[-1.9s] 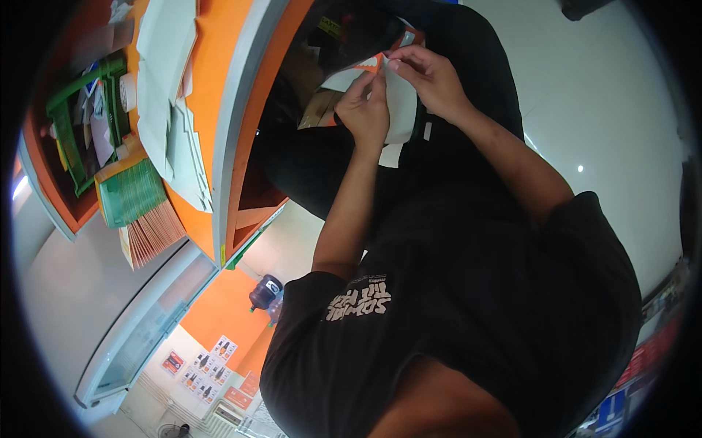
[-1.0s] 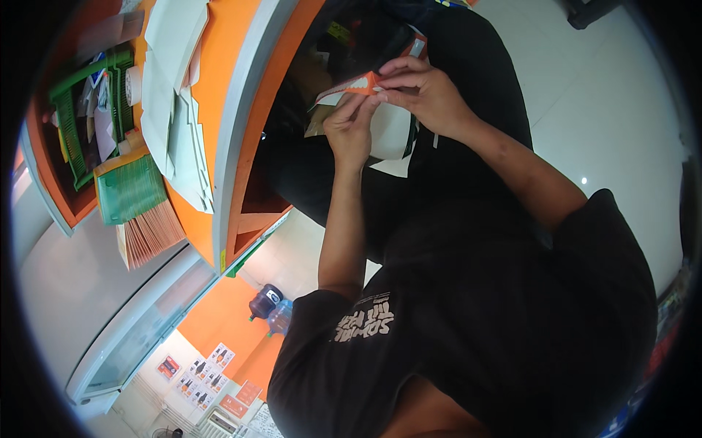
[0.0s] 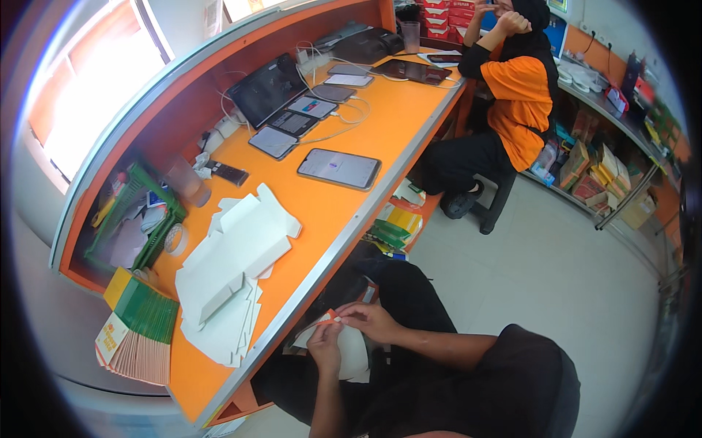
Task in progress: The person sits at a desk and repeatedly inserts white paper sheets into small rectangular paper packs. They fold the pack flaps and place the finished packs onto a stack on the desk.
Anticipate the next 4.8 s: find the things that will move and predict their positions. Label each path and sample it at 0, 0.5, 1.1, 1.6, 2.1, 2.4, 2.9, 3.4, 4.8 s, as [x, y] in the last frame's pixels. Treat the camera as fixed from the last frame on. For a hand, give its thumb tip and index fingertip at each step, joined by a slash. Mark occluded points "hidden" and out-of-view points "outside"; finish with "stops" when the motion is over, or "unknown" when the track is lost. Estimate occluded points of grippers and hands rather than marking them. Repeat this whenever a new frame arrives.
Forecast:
green, yellow and orange paper box: [342, 337] [323, 344] [348, 328] [389, 363] [339, 350] [327, 342] [329, 344] [331, 336] [369, 350]
left hand: [337, 323]/[337, 319] [320, 327]/[319, 318] [381, 383]/[380, 363] [380, 373]/[372, 369] [316, 343]/[317, 346] [321, 346]/[323, 348] [329, 365]/[327, 362] [323, 355]/[326, 348] [339, 324]/[340, 330]
right hand: [344, 320]/[339, 315] [329, 331]/[324, 325] [327, 311]/[323, 307] [347, 350]/[340, 347] [342, 345]/[340, 339] [340, 338]/[339, 333] [341, 357]/[338, 355] [336, 349]/[337, 346] [360, 293]/[376, 303]

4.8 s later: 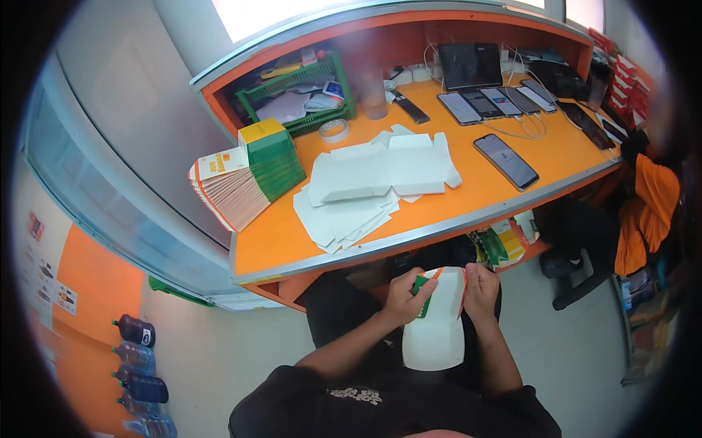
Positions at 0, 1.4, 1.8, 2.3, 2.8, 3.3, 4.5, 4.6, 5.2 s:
green, yellow and orange paper box: [435, 315] [403, 313] [274, 276] [221, 136] [217, 178] [232, 177] [242, 156] stops
left hand: [433, 277]/[427, 284] [362, 297]/[390, 269] [267, 226]/[281, 196] [202, 125]/[204, 127] [202, 176]/[196, 174] [246, 184]/[239, 165] [250, 182]/[240, 166] [249, 182]/[236, 165] [324, 190]/[321, 175]
right hand: [465, 264]/[468, 282] [462, 291]/[426, 284] [370, 299]/[333, 223] [273, 123]/[245, 93] [228, 150]/[241, 139] [236, 156]/[245, 137] [351, 200]/[352, 181] [357, 204]/[356, 186] [347, 185]/[346, 183]

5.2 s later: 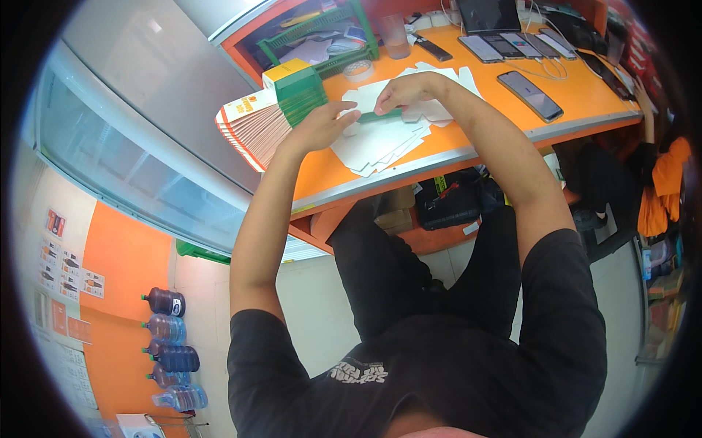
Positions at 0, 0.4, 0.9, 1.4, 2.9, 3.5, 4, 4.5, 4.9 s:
green, yellow and orange paper box: [400, 101] [411, 88] [406, 93] [384, 89] [433, 240] [418, 249] [417, 258] [427, 259] [428, 269]
left hand: [356, 118]/[351, 107] [359, 124]/[360, 120] [355, 105]/[353, 112] [340, 93]/[332, 83] [388, 220]/[384, 219] [413, 235]/[412, 233] [414, 238]/[419, 236] [424, 237]/[427, 236] [427, 249]/[428, 250]
right hand: [378, 115]/[376, 115] [372, 125]/[371, 122] [366, 111]/[367, 109] [379, 59]/[373, 53] [410, 230]/[409, 224] [426, 234]/[427, 228] [429, 240]/[429, 234] [439, 240]/[439, 234] [443, 251]/[441, 248]

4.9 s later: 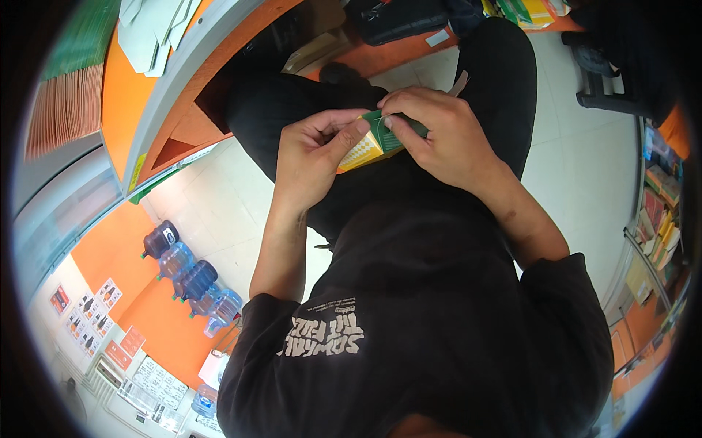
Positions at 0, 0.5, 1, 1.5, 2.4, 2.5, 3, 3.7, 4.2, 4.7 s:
green, yellow and orange paper box: [378, 138] [379, 137] [381, 132] [350, 51] [366, 43] [363, 43] [359, 58] [379, 43] [380, 48] [384, 67]
left hand: [365, 123]/[369, 117] [370, 125]/[374, 118] [377, 125]/[375, 113] [336, 65]/[340, 48] [369, 65]/[369, 50] [373, 72]/[371, 59] [371, 73]/[373, 58] [408, 40]/[412, 24] [348, 11]/[353, 8] [421, 58]/[415, 29]
right hand: [396, 120]/[392, 113] [399, 124]/[396, 116] [388, 114]/[394, 104] [366, 102]/[376, 82] [396, 71]/[393, 60] [395, 70]/[391, 61] [382, 76]/[384, 67] [413, 50]/[412, 39] [376, 56]/[393, 39] [422, 22]/[426, 25]

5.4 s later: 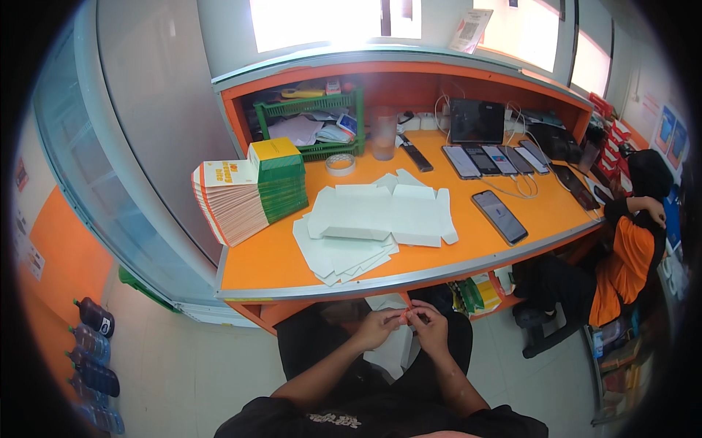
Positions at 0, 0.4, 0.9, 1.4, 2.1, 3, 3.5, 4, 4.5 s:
green, yellow and orange paper box: [393, 334] [390, 336] [392, 335] [396, 330] [363, 322] [365, 326] [374, 326] [377, 326] [356, 323]
left hand: [405, 319]/[408, 312] [400, 319]/[405, 311] [404, 318]/[406, 312] [382, 309]/[389, 305] [392, 319]/[391, 317] [391, 327]/[389, 314] [396, 329]/[391, 312] [396, 325]/[395, 314] [389, 325]/[387, 316]
right hand: [410, 313]/[410, 311] [407, 317]/[409, 314] [409, 321]/[410, 315] [420, 324]/[425, 297] [392, 336]/[396, 319] [407, 328]/[406, 320] [410, 334]/[410, 326] [418, 331]/[420, 324] [402, 327]/[400, 320]

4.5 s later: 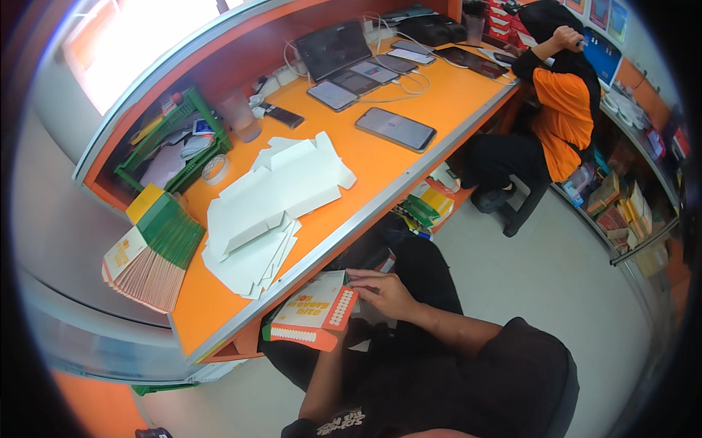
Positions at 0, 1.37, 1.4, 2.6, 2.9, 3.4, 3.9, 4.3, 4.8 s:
green, yellow and orange paper box: [318, 309] [351, 295] [354, 296] [328, 300] [370, 292] [349, 310] [357, 321] stops
left hand: [351, 290]/[346, 281] [348, 285]/[346, 282] [351, 285]/[349, 282] [353, 289]/[346, 281] [362, 339]/[361, 324] [336, 309]/[335, 313] [343, 325]/[343, 331] [345, 329]/[347, 329] [349, 331]/[349, 331]
right hand: [358, 290]/[353, 285] [360, 277]/[358, 274] [361, 277]/[359, 274] [356, 285]/[355, 277] [347, 265]/[346, 259] [357, 307]/[355, 305] [361, 329]/[362, 325] [360, 329]/[360, 325] [356, 336]/[357, 328]

